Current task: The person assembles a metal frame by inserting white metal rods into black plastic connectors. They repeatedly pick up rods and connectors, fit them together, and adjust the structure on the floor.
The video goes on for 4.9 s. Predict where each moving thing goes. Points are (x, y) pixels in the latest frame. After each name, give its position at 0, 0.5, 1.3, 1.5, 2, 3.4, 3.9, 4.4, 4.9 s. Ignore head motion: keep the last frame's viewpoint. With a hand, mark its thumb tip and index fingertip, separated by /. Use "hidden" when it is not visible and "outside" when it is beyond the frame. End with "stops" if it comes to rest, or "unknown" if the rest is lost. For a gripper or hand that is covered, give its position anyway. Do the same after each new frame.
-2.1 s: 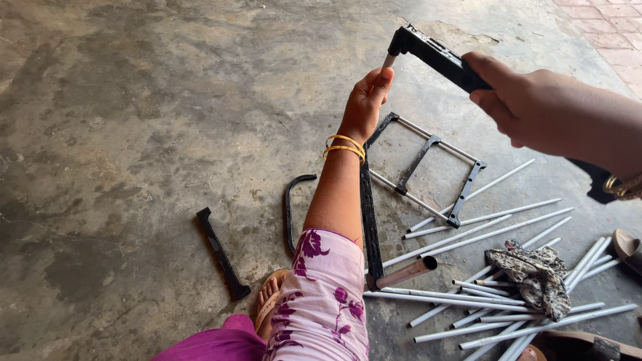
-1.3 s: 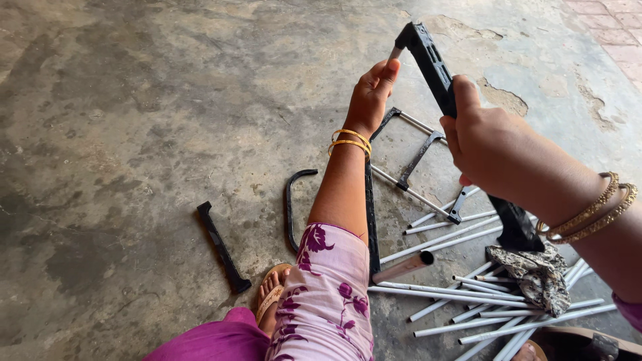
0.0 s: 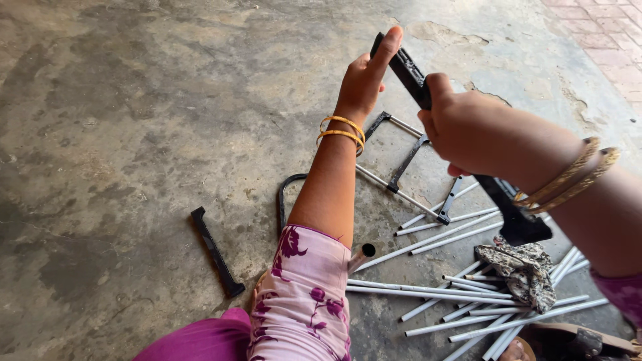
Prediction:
black slotted plastic crossbar: (451, 130) (452, 141) (446, 130) (453, 122) (442, 68) (448, 66) (451, 68) (478, 66) (479, 61)
ladder-like frame of white rods and black connectors: (357, 259) (370, 263) (353, 207) (346, 190) (363, 158) (392, 147) (397, 140) (415, 138) (417, 133)
left hand: (393, 37)/(383, 71) (391, 39)/(396, 57) (338, 98)/(349, 117) (327, 191)/(377, 214) (366, 178)/(374, 201) (423, 161)/(416, 183) (427, 160)/(420, 181) (440, 161)/(429, 184) (439, 163)/(426, 185)
right hand: (418, 117)/(433, 103) (411, 116)/(427, 115) (418, 115)/(437, 120) (429, 100)/(441, 106) (452, 58)/(449, 30) (475, 120)/(458, 67) (482, 116)/(469, 103) (465, 149)/(483, 118) (477, 158)/(486, 122)

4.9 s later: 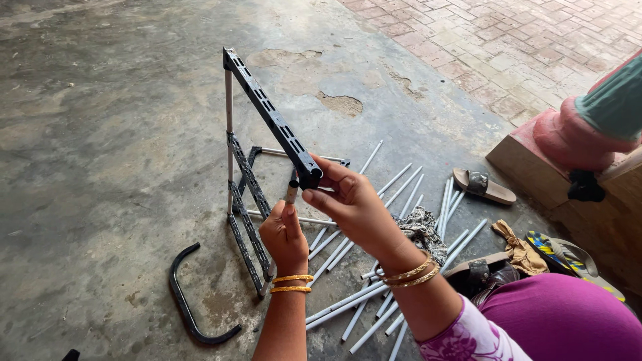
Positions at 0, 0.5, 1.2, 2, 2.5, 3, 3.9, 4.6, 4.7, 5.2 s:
black slotted plastic crossbar: (268, 110) (259, 114) (244, 112) (244, 114) (244, 116) (245, 114) (242, 115) (239, 117) (238, 118) (248, 113)
ladder-like frame of white rods and black connectors: (252, 189) (245, 194) stops
left hand: (287, 205)/(293, 225) (287, 206)/(294, 227) (284, 208)/(294, 226) (288, 208)/(299, 226) (286, 210)/(305, 206) (285, 210)/(304, 210) (283, 209)/(302, 208) (278, 211)/(298, 221) (277, 212)/(297, 222) (275, 215)/(287, 234)
right hand: (306, 196)/(305, 157) (306, 187)/(304, 154) (296, 192)/(297, 153) (292, 196)/(295, 156) (281, 208)/(289, 159) (283, 206)/(293, 158) (280, 206)/(288, 158) (276, 212)/(283, 168) (275, 213)/(280, 169) (279, 159)/(271, 116)

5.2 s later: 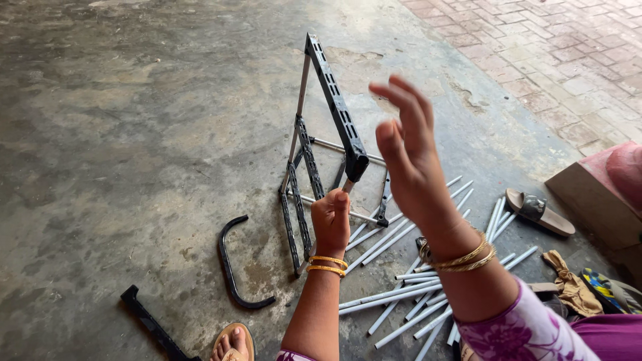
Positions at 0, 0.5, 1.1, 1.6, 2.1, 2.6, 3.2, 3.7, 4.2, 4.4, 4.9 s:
black slotted plastic crossbar: (332, 96) (328, 82) (329, 81) (323, 82) (296, 106) (315, 125) (319, 131) (318, 140) (317, 143) (316, 144) (310, 146)
ladder-like frame of white rods and black connectors: (312, 170) (313, 176) (315, 179) (312, 177) (296, 174) (315, 197) (318, 197) (318, 200) (316, 202) (315, 203) (321, 204)
left hand: (341, 194)/(344, 215) (339, 197)/(343, 216) (343, 197)/(343, 217) (347, 200)/(342, 198) (259, 199)/(270, 213) (233, 192)/(250, 207) (245, 197)/(254, 211) (244, 202)/(253, 216) (237, 211)/(252, 221) (225, 214)/(248, 221) (95, 142)/(128, 127)
right hand: (379, 133)/(371, 96) (292, 133)/(306, 90) (280, 146)/(292, 104) (273, 143)/(291, 108) (356, 100)/(332, 93) (445, 81)/(433, 68) (440, 50)/(438, 28) (362, 67)/(367, 61) (364, 74)/(372, 73) (370, 74)/(378, 81) (371, 77)/(383, 109)

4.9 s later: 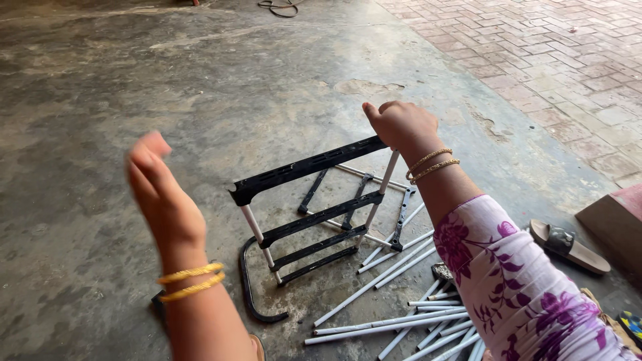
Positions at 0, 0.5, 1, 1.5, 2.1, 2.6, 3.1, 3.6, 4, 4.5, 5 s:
black slotted plastic crossbar: (315, 163) (325, 162) (323, 162) (324, 162) (327, 166) (332, 159) (332, 154) (334, 155) (328, 159) stops
left hand: (143, 153)/(166, 144) (301, 113)/(268, 79) (300, 107)/(265, 61) (303, 146)/(266, 121) (325, 168)/(300, 147) (326, 163)/(302, 144) (331, 165)/(303, 152) (332, 176)/(318, 153) (323, 191)/(315, 156) (323, 191)/(311, 160) (323, 192)/(313, 162)
right hand: (368, 105)/(381, 132) (370, 111)/(383, 131) (367, 111)/(379, 127) (365, 112)/(377, 136) (374, 89)/(381, 96) (374, 117)/(379, 96) (532, 44)/outside (416, 148)/(398, 90) (402, 162)/(383, 109) (394, 167)/(377, 127) (396, 175)/(377, 126)

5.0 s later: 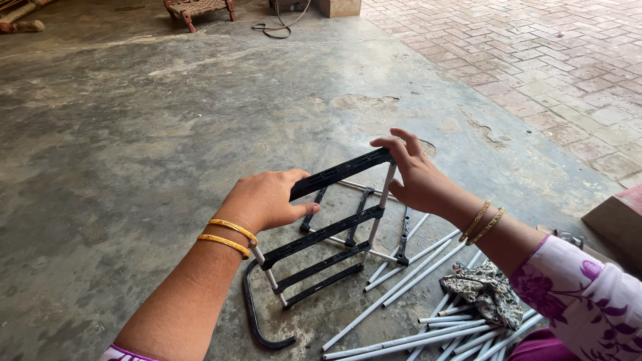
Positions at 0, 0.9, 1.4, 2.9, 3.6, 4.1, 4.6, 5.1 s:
black slotted plastic crossbar: (323, 178) (328, 178) (325, 177) (329, 176) (322, 179) (325, 183) (318, 176) (203, 135)
ladder-like frame of white rods and black connectors: (324, 233) (324, 232) (325, 230) (324, 233) (319, 235) (318, 239) (309, 238) (286, 203)
left hand: (317, 212)/(306, 181) (319, 212)/(306, 181) (317, 210)/(303, 180) (319, 210)/(304, 179) (317, 209)/(299, 187) (311, 203)/(301, 191) (284, 194)/(284, 178) (180, 178)/(173, 170)
right hand: (392, 189)/(368, 142) (392, 167)/(390, 111) (395, 174)/(378, 129) (412, 104)/(422, 67) (371, 117)/(366, 105) (409, 136)/(407, 107) (359, 265)/(379, 234) (385, 213)/(383, 204)

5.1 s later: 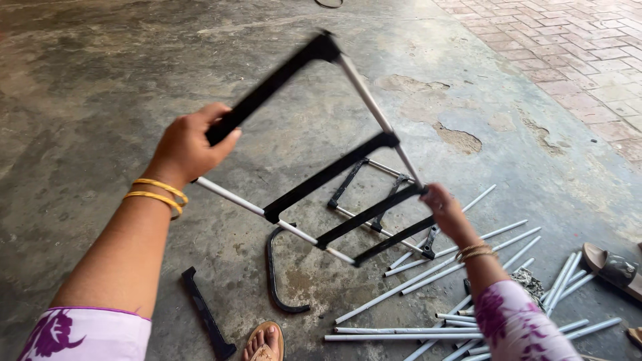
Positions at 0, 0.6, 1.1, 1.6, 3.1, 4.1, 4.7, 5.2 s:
black slotted plastic crossbar: (259, 95) (328, 237) (337, 253) (325, 264) (333, 265) stops
ladder-like frame of white rods and black connectors: (329, 173) (412, 161) (382, 201) (354, 204) (354, 209) stops
left hand: (239, 132)/(233, 124) (237, 192)/(234, 174) (326, 171)/(319, 123) (299, 171)/(300, 162) (313, 176)/(294, 181) (305, 181)/(305, 191) (306, 183)/(307, 192) (303, 183)/(304, 186)
right hand: (423, 198)/(423, 189) (396, 133)/(377, 135) (322, 213)/(326, 203) (289, 229)/(278, 221) (412, 100)/(421, 88) (213, 107)/(219, 72) (239, 101)/(235, 64) (241, 127)/(246, 100)

